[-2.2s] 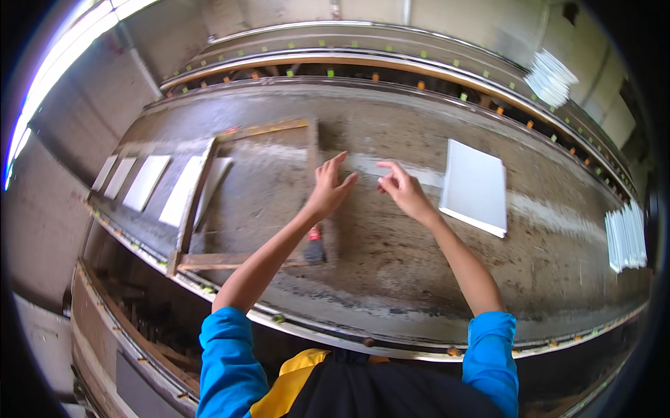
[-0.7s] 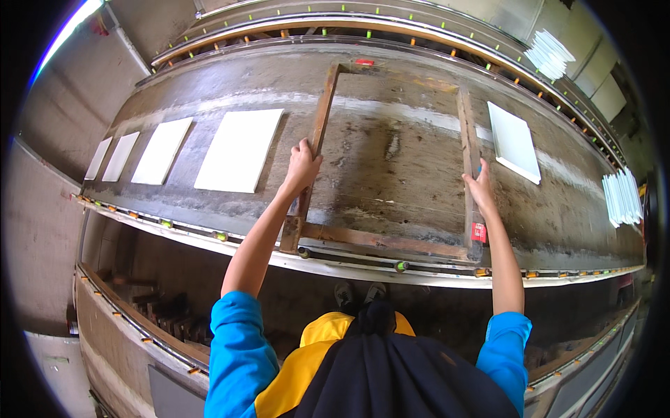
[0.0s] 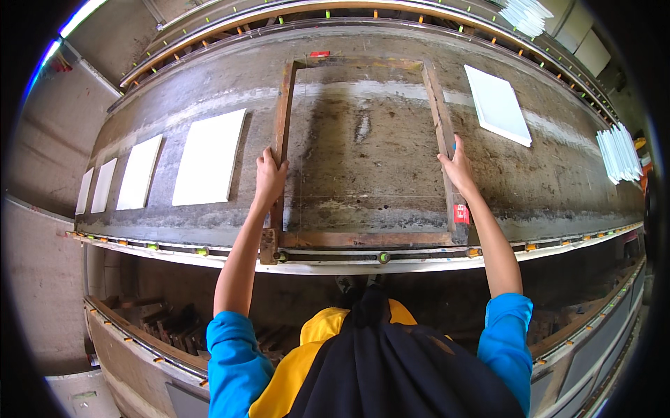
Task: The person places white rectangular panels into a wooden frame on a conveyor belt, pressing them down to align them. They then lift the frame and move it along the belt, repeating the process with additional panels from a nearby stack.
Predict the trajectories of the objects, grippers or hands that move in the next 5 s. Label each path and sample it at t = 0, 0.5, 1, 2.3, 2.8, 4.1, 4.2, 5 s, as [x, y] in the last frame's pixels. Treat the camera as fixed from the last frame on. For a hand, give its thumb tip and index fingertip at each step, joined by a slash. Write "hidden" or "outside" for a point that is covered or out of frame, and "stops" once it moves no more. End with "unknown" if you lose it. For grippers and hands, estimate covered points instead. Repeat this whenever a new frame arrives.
white rectangular panel: [497, 104] [497, 104] [497, 104] [497, 104] [497, 104] [496, 90] [494, 89] [379, 127]
left hand: [286, 162]/[267, 147] [288, 167]/[273, 151] [290, 169]/[272, 150] [288, 160]/[287, 133] [378, 135]/[363, 93] [473, 93]/[466, 101] [470, 93]/[463, 100] [303, 151]/[305, 135]
right hand: [439, 155]/[457, 134] [439, 159]/[457, 139] [440, 156]/[456, 136] [441, 151]/[450, 128] [459, 146]/[478, 130] [528, 119]/[526, 116] [527, 112]/[522, 109] [415, 134]/[430, 116]

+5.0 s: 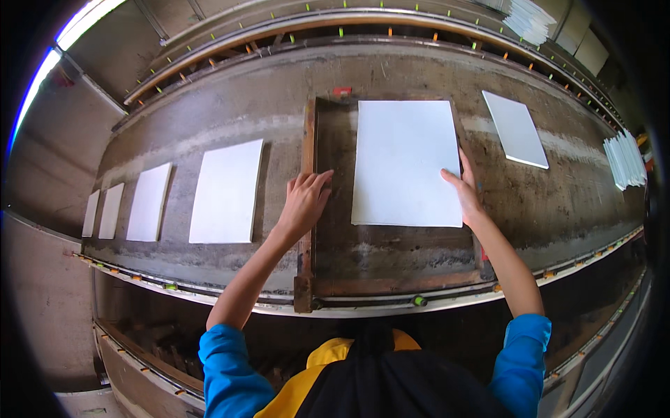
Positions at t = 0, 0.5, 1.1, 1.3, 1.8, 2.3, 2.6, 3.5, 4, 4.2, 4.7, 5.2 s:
white rectangular panel: [406, 163] [383, 177] [382, 179] [382, 179] [382, 182] stops
left hand: [331, 191]/[332, 174] [340, 196]/[333, 187] [331, 189]/[323, 180] [335, 192]/[327, 185] [337, 194]/[329, 186] [338, 196]/[330, 186] [337, 196]/[331, 187] [337, 197]/[331, 185] [337, 197]/[332, 184] [338, 197]/[332, 186] [341, 198]/[329, 184] [343, 200]/[330, 186]
right hand: [445, 172]/[457, 150] [419, 181]/[432, 159] [417, 185]/[428, 163] [417, 186]/[429, 163] [417, 188]/[429, 166] [415, 188]/[427, 167] [414, 187]/[424, 166] [417, 185]/[425, 168] [419, 189]/[425, 170] stops

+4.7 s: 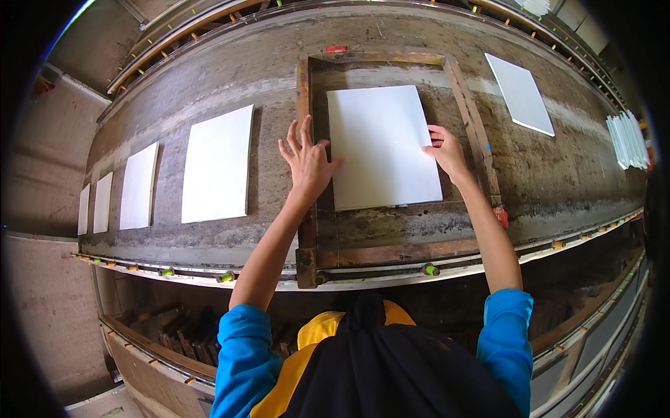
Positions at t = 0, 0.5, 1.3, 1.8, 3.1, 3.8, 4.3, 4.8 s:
left hand: [340, 161]/[326, 147] [342, 163]/[327, 148] [341, 159]/[324, 130] [372, 153]/[351, 124] [348, 137]/[329, 114] [385, 169]/[371, 136] [371, 116]/[348, 92] [386, 141]/[357, 108]
right hand: [423, 150]/[428, 129] [426, 150]/[430, 130] [426, 151]/[433, 126] [394, 166]/[398, 141] [410, 133]/[420, 109] [393, 166]/[396, 139] [382, 120]/[380, 95] [392, 115]/[401, 89]

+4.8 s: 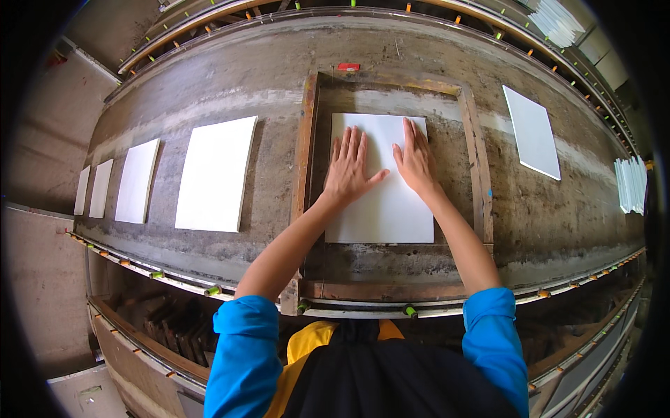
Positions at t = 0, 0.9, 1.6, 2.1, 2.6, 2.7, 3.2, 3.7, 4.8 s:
left hand: [387, 172]/[362, 133] [377, 240]/[373, 175] [379, 159]/[347, 125] [375, 151]/[345, 116] [381, 142]/[360, 110] [381, 139]/[354, 105] [374, 197]/[358, 143] [364, 250]/[368, 184] [314, 191]/[290, 164]
right hand: [397, 145]/[410, 119] [395, 236]/[405, 190] [397, 165]/[414, 137] [396, 137]/[409, 108] [387, 136]/[390, 113] [388, 134]/[392, 110] [393, 181]/[408, 145] [399, 243]/[405, 196] [469, 202]/[493, 174]

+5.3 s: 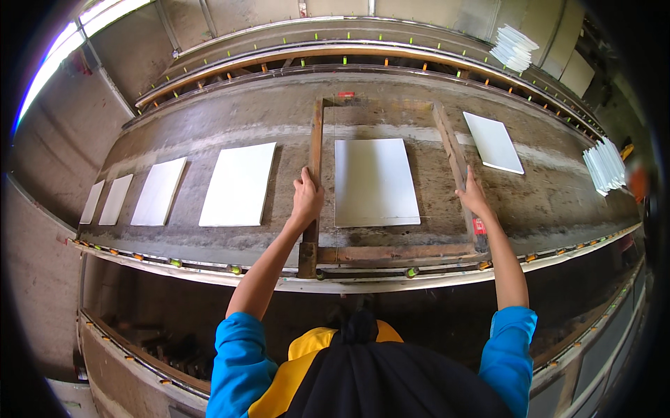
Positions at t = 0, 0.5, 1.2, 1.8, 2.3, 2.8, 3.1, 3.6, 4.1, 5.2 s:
wooden frame: [387, 178] [432, 148] [493, 167] [492, 179] [488, 184] [488, 187] [487, 186] [475, 189] [476, 190] [471, 191]
white rectangular panel: [493, 142] [493, 142] [493, 142] [493, 142] [493, 142] [493, 142] [493, 142] [493, 142] [488, 148] [485, 176]
left hand: [320, 189]/[303, 167] [360, 162]/[335, 135] [456, 170]/[435, 154] [452, 183]/[433, 167] [449, 185]/[433, 175] [452, 189]/[435, 176] [447, 189]/[430, 176] [478, 173]/[474, 159] [469, 161]/[458, 158] [466, 193]/[458, 193]
right hand: [455, 192]/[471, 166] [508, 171]/[520, 153] [538, 188]/[543, 174] [535, 200]/[542, 186] [530, 204]/[533, 189] [529, 204]/[532, 188] [527, 203]/[533, 188] [527, 207]/[531, 191] [527, 209]/[531, 193] [523, 208]/[525, 192]

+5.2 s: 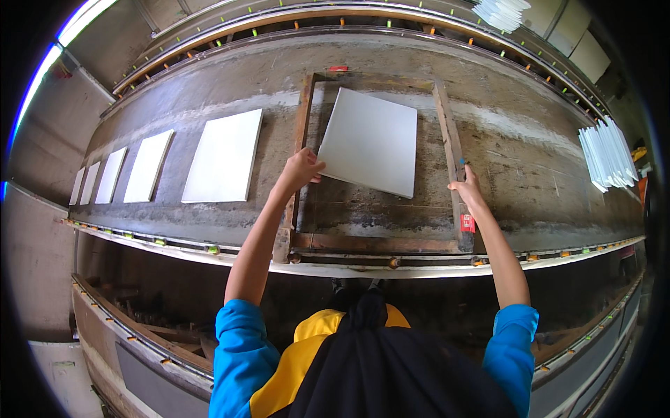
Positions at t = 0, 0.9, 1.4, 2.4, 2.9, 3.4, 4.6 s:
left hand: [324, 165]/[317, 165] [304, 166]/[287, 153] [301, 165]/[286, 152] [333, 173]/[329, 155] [331, 172]/[327, 157] [325, 175]/[323, 157] [323, 172]/[316, 167]
right hand: [450, 187]/[461, 167] [448, 172]/[466, 156] [445, 173]/[462, 157] [407, 170]/[427, 142] [419, 156]/[433, 144] [420, 151]/[425, 144] [416, 159]/[418, 152]

